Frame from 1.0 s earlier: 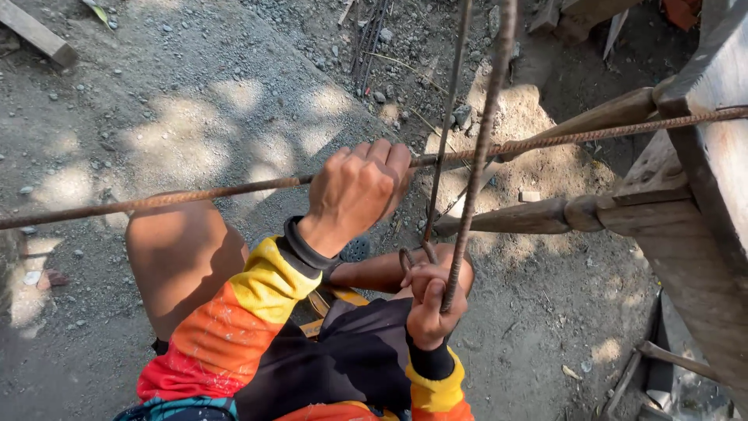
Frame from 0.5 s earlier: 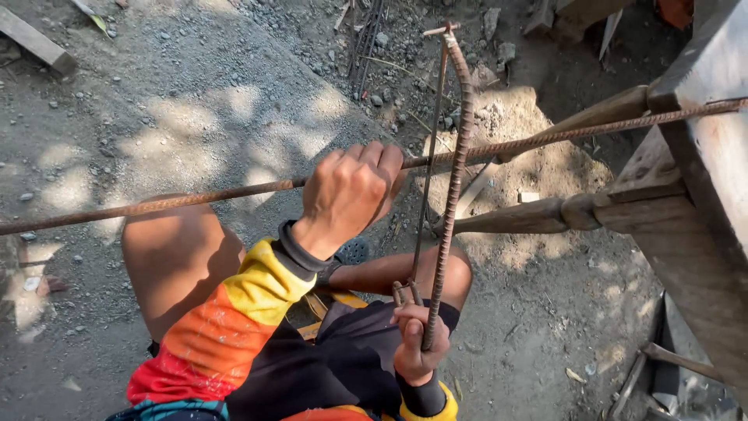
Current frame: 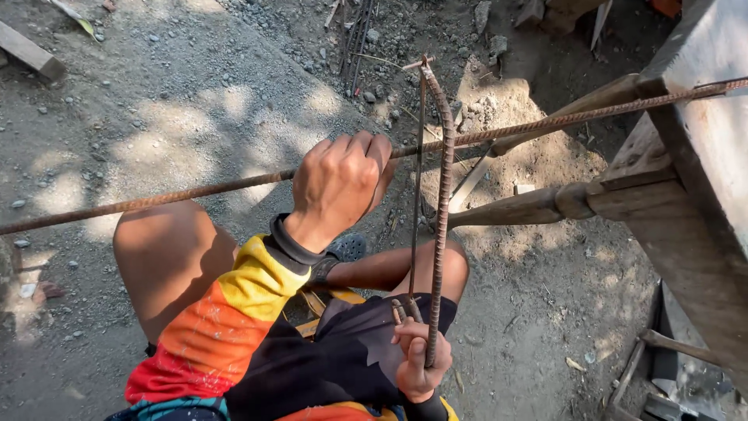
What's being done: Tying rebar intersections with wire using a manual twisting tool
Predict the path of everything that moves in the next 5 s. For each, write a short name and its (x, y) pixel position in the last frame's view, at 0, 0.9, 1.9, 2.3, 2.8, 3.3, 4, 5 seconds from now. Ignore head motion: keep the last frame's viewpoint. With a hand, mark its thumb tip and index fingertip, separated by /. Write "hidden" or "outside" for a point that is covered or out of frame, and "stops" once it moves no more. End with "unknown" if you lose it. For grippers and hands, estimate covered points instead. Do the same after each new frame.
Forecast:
hacksaw with bent rebar frame: (439, 208) (446, 115) (431, 208) (428, 149) (438, 127) (445, 135) (432, 202) (446, 116)
left hand: (385, 147)/(373, 158) (396, 154)/(374, 156) (392, 154)/(371, 161) (399, 159)/(377, 159) (400, 162)/(379, 159) (390, 154)/(376, 157) (395, 154)/(375, 153) (398, 153)/(380, 148)
right hand: (422, 341)/(400, 330) (414, 232)/(397, 228) (420, 338)/(397, 334) (415, 268)/(394, 259) (410, 250)/(392, 245) (417, 258)/(394, 254) (408, 327)/(388, 325) (403, 235)/(385, 235)

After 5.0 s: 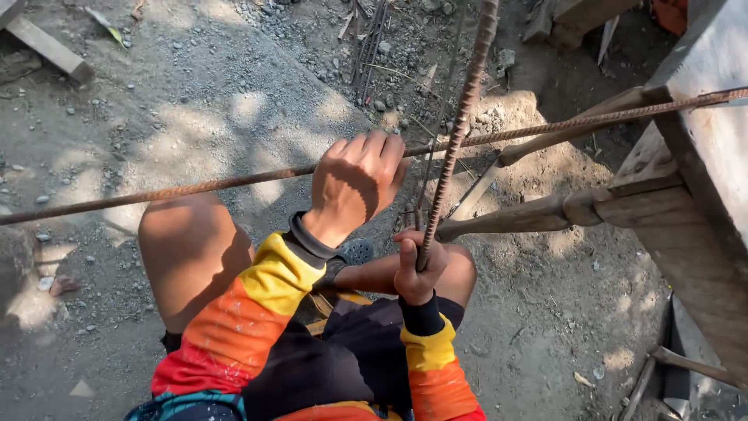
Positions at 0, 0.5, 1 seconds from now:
right hand: (414, 238)/(395, 238) (415, 244)/(395, 239) (422, 251)/(398, 246)

